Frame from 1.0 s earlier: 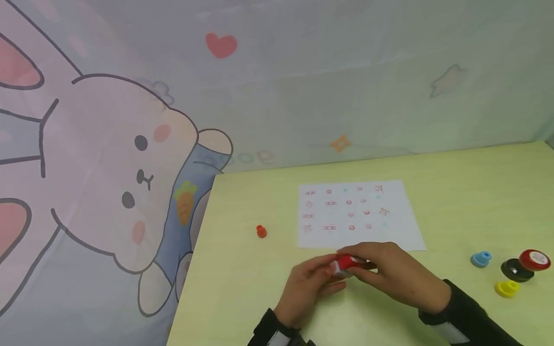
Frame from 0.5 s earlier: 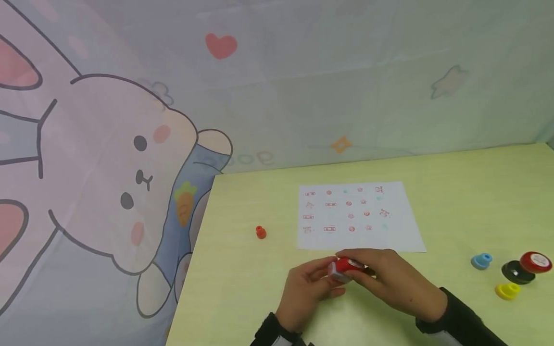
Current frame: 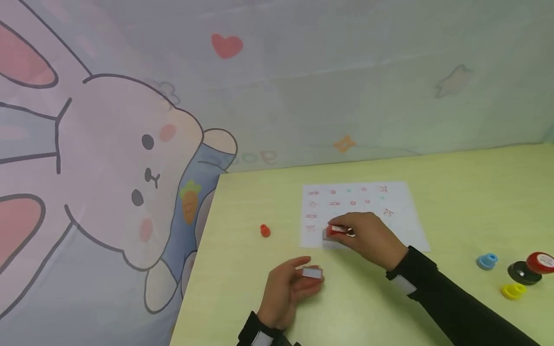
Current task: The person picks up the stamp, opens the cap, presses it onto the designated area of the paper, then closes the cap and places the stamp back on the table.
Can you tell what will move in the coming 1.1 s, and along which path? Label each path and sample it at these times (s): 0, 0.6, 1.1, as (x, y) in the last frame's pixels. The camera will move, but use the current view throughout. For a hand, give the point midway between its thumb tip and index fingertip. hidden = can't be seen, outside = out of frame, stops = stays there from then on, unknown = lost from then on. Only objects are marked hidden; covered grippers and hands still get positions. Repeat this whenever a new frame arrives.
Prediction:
red rectangular stamp: (336, 232) (313, 233) (313, 229)
right hand: (333, 231) (313, 232) (314, 226)

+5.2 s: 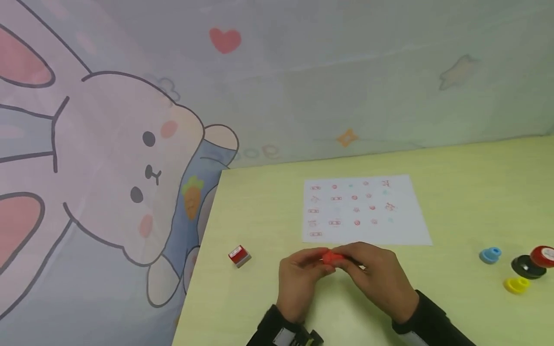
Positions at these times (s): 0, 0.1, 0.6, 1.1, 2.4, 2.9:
small red round stamp: (333, 258) (332, 258) (332, 256) (340, 229) (329, 257) (329, 267)
small red stamp cap: (325, 259) (324, 259) (325, 257) (304, 251) (320, 259) (322, 269)
left hand: (336, 251) (335, 252) (334, 247) (310, 239) (328, 252) (330, 260)
right hand: (333, 251) (332, 252) (333, 248) (340, 225) (331, 250) (327, 263)

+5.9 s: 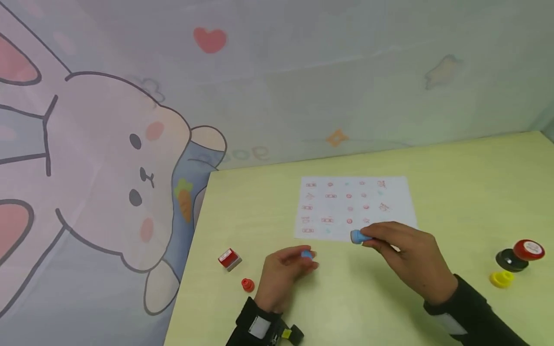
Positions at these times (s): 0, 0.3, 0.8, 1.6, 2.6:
small blue round stamp: (359, 236) (351, 228) (347, 229) (349, 224) hidden
right hand: (357, 232) (351, 226) (345, 228) (345, 226) unknown

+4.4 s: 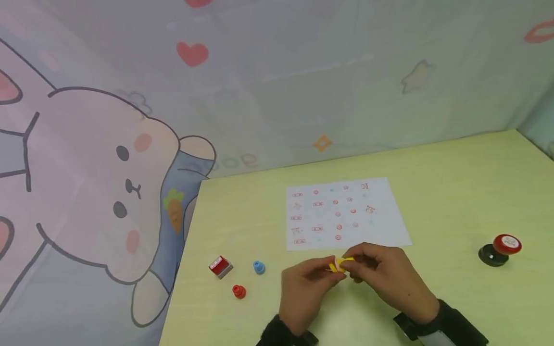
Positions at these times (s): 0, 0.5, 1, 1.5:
small yellow round stamp: (346, 262) (361, 232) (357, 232) (361, 224)
small yellow stamp cap: (333, 267) (311, 262) (311, 260) (317, 260)
left hand: (342, 258) (321, 254) stops
right hand: (347, 254) (359, 232) (356, 231) (356, 226)

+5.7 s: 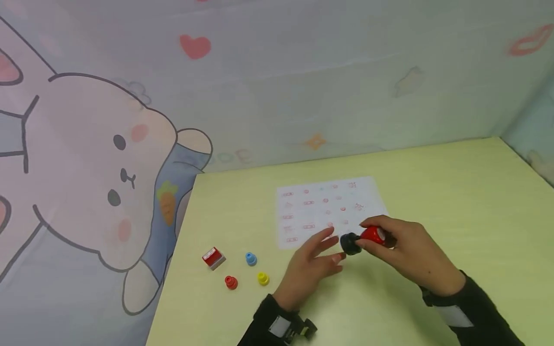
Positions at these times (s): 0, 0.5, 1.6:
large red and black stamp: (364, 238) (343, 254) (370, 224)
black round stamp cap: (346, 244) (327, 259) (316, 271)
left hand: (341, 238) (335, 247) (320, 248)
right hand: (362, 233) (337, 250) (364, 222)

